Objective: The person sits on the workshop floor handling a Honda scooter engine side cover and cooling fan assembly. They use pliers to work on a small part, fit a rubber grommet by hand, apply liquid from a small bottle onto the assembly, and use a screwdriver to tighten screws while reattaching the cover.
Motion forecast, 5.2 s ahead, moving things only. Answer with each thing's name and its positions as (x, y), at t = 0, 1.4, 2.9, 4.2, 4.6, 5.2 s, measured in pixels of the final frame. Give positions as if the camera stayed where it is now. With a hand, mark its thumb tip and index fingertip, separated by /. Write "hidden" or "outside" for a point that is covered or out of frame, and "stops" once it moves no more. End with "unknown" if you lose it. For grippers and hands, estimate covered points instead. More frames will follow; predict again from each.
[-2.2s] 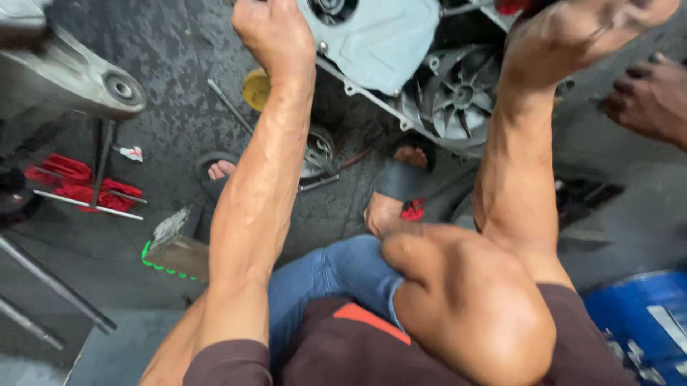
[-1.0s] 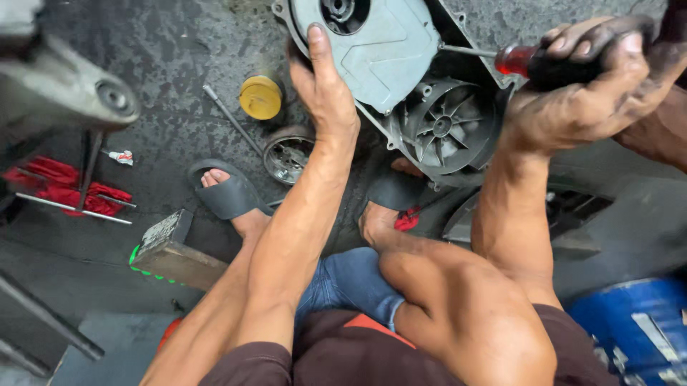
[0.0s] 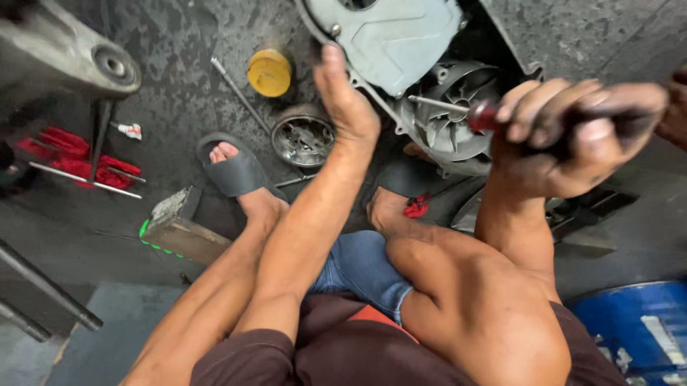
red and black handled screwdriver: (486, 116) (416, 118) (321, 11) hidden (428, 86) (384, 69)
grey engine side cover with fan: (421, 62) (427, 61) (416, 17) (411, 35) (433, 52) (426, 60)
left hand: (328, 51)/(344, 39) (351, 70)/(376, 53) (384, 18)/(344, 1) outside outside outside
right hand: (602, 121)/(608, 102) (483, 179)/(448, 166) (391, 51)/outside unknown

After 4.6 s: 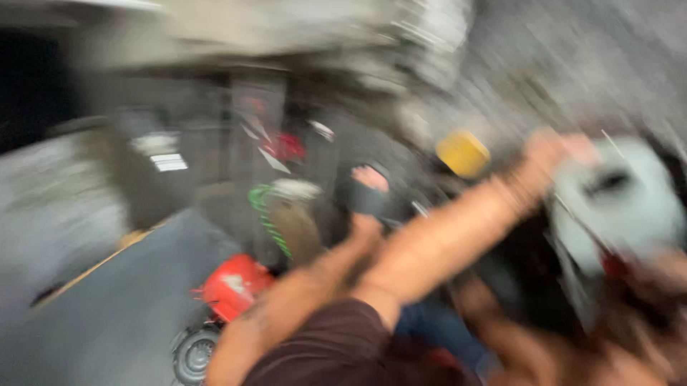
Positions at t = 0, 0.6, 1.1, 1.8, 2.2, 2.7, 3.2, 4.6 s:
red and black handled screwdriver: (615, 265) (612, 252) outside outside outside outside outside (667, 202)
grey engine side cover with fan: (623, 231) (624, 243) (630, 250) (630, 248) (629, 248) (623, 251) (620, 251) (603, 255)
left hand: (596, 146)/(606, 155) (592, 163)/(624, 152) (626, 163)/(662, 150) (675, 151)/(662, 131) (684, 148)/(662, 123) (683, 146)/(626, 141) (661, 160)/(620, 137) (604, 172)/(594, 141)
right hand: outside (649, 341)/(632, 329) outside outside outside outside outside outside

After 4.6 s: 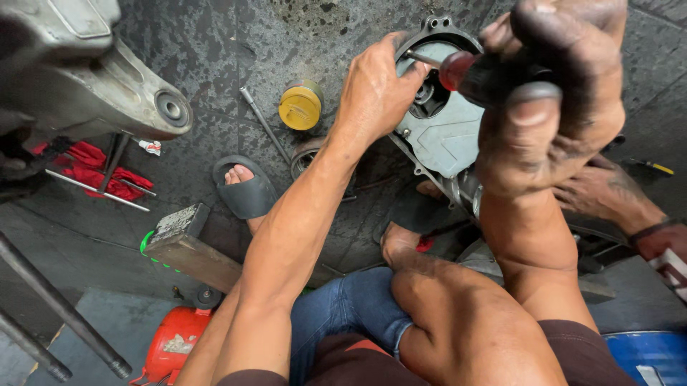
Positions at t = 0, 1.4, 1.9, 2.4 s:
red and black handled screwdriver: (459, 71) (450, 75) (443, 79) (436, 82)
grey engine side cover with fan: (459, 145) (472, 137) stops
left hand: (424, 63)/(405, 35) (427, 54)/(405, 35) (426, 49)/(397, 35) (425, 45)/(395, 28)
right hand: (545, 114)/(534, 65) (465, 110)/(492, 76) unknown

